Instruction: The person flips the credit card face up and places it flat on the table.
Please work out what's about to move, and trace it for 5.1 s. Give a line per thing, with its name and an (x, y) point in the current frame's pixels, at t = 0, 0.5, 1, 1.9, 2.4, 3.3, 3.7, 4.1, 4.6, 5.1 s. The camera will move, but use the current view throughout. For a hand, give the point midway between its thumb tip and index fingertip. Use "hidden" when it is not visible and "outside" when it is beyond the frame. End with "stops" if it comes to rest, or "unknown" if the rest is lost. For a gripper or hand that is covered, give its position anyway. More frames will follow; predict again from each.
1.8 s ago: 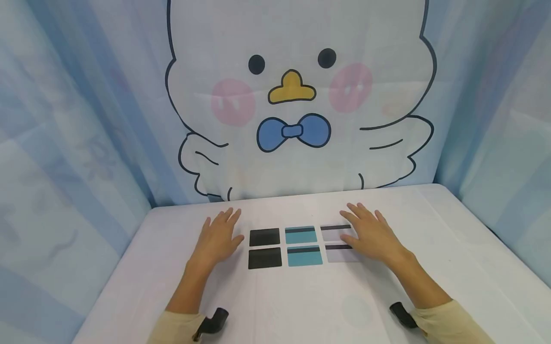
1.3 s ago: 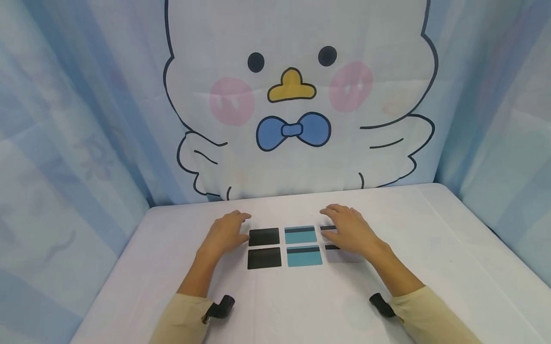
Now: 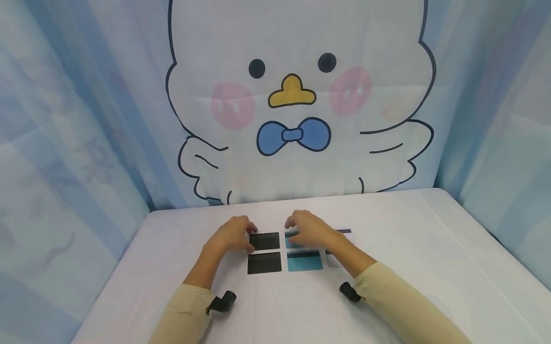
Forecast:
right hand: (289, 233) (278, 238) (278, 239) (279, 240) (279, 240) (275, 239) stops

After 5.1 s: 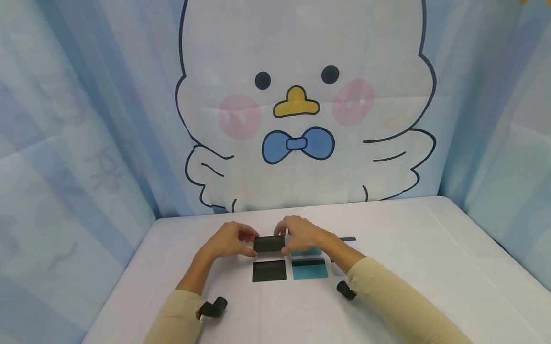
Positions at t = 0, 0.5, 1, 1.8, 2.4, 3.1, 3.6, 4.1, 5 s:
black VIP card: (269, 244) (271, 242) (272, 241) (272, 238) (271, 235) (267, 235) (263, 232) (263, 232) (267, 241)
left hand: (260, 244) (264, 243) (265, 243) (265, 238) (263, 233) (259, 232) (261, 235) (261, 237) (262, 243)
right hand: (278, 243) (275, 242) (271, 242) (268, 239) (266, 234) (268, 228) (269, 226) (270, 226) (277, 240)

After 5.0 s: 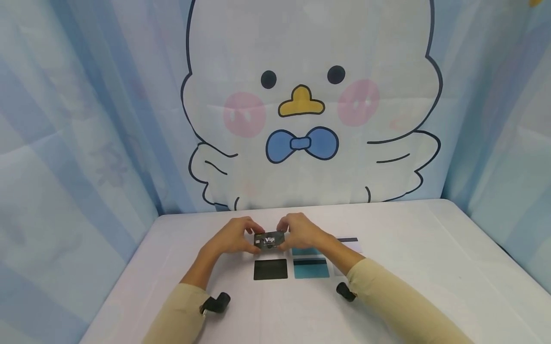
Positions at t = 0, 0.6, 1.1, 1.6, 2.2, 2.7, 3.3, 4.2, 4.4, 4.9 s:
left hand: (265, 241) (267, 245) (267, 246) (267, 246) (266, 245) (266, 246) (265, 245) (263, 264) (261, 268) (260, 270)
right hand: (279, 239) (281, 244) (281, 245) (282, 245) (281, 245) (282, 245) (282, 244) (282, 261) (282, 265) (282, 268)

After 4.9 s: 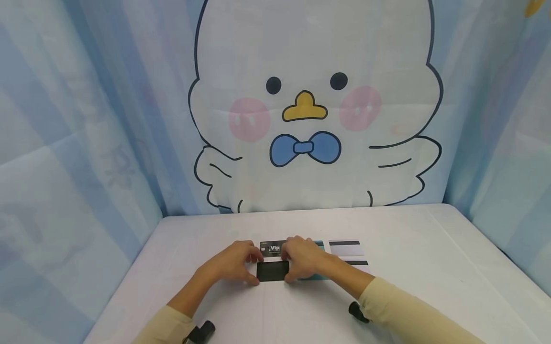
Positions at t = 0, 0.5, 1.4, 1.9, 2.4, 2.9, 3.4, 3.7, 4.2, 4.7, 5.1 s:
plain black chip card: (273, 271) (273, 271) (273, 270) (276, 268) (277, 267) (276, 267) (276, 266) (276, 265) stops
right hand: (285, 270) (284, 270) (284, 268) (287, 268) (284, 267) (278, 266) (275, 266) (274, 266) (276, 264) (276, 260) (276, 259)

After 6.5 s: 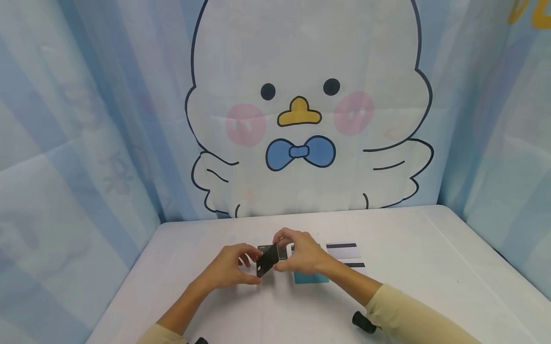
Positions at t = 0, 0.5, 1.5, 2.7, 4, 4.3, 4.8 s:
plain black chip card: (268, 261) (268, 264) (270, 267) (271, 274) stops
left hand: (264, 268) (263, 269) (262, 269) (262, 273) (263, 273) (265, 272) (275, 263)
right hand: (275, 254) (279, 258) (280, 265) (282, 271) (284, 272) (285, 270) (295, 262)

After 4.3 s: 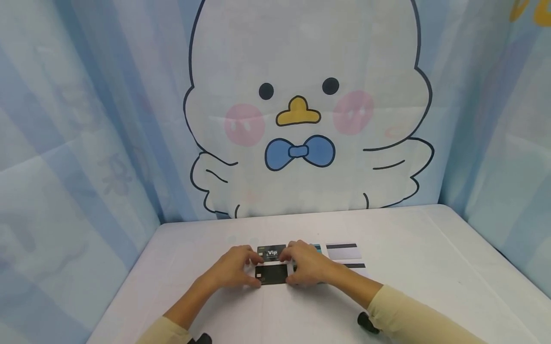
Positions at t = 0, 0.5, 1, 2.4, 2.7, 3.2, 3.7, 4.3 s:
blue card with magnetic stripe: (317, 248) (317, 248) (317, 248) (311, 246) (310, 244) (307, 244) (309, 244) (310, 240)
left hand: (264, 272) (275, 264) (285, 258) (299, 251) stops
right hand: (285, 270) (295, 263) (302, 257) (319, 251) (319, 252) (317, 250) stops

